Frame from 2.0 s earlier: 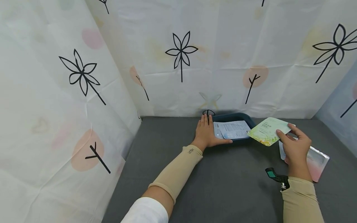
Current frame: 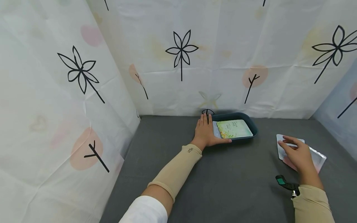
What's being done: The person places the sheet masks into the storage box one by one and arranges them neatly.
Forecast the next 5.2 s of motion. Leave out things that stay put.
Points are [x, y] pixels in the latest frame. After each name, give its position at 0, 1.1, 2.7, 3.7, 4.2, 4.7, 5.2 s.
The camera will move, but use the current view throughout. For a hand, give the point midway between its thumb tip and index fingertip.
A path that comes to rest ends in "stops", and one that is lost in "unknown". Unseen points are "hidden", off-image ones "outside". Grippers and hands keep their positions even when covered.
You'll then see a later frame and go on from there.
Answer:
pink and silver sheet mask packet: [314, 160] [306, 161] [303, 161] [296, 149] [288, 135] [275, 131] [260, 130]
right hand: [283, 139] [326, 167] [314, 162] [314, 143] [302, 131] [287, 128] [276, 127]

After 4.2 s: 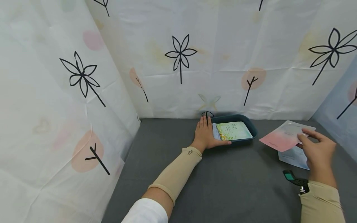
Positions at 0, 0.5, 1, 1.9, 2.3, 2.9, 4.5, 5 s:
pink and silver sheet mask packet: [287, 136] [273, 132] [258, 131] [241, 128] [228, 128] stops
pale blue sheet mask packet: [293, 156] [293, 156] [293, 156] [293, 156] [293, 156] [285, 149] [288, 151] [281, 150]
right hand: [302, 133] [286, 130] [275, 128] [258, 134] [256, 136] [284, 142] [303, 148] [294, 145]

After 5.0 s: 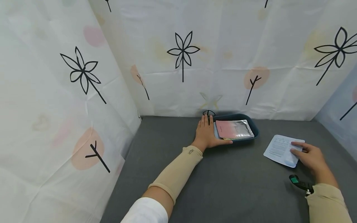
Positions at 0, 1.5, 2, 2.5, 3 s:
pale blue sheet mask packet: [284, 151] [279, 124] [263, 128] [239, 128] [239, 128]
right hand: [296, 146] [289, 121] [273, 127] [266, 130] unknown

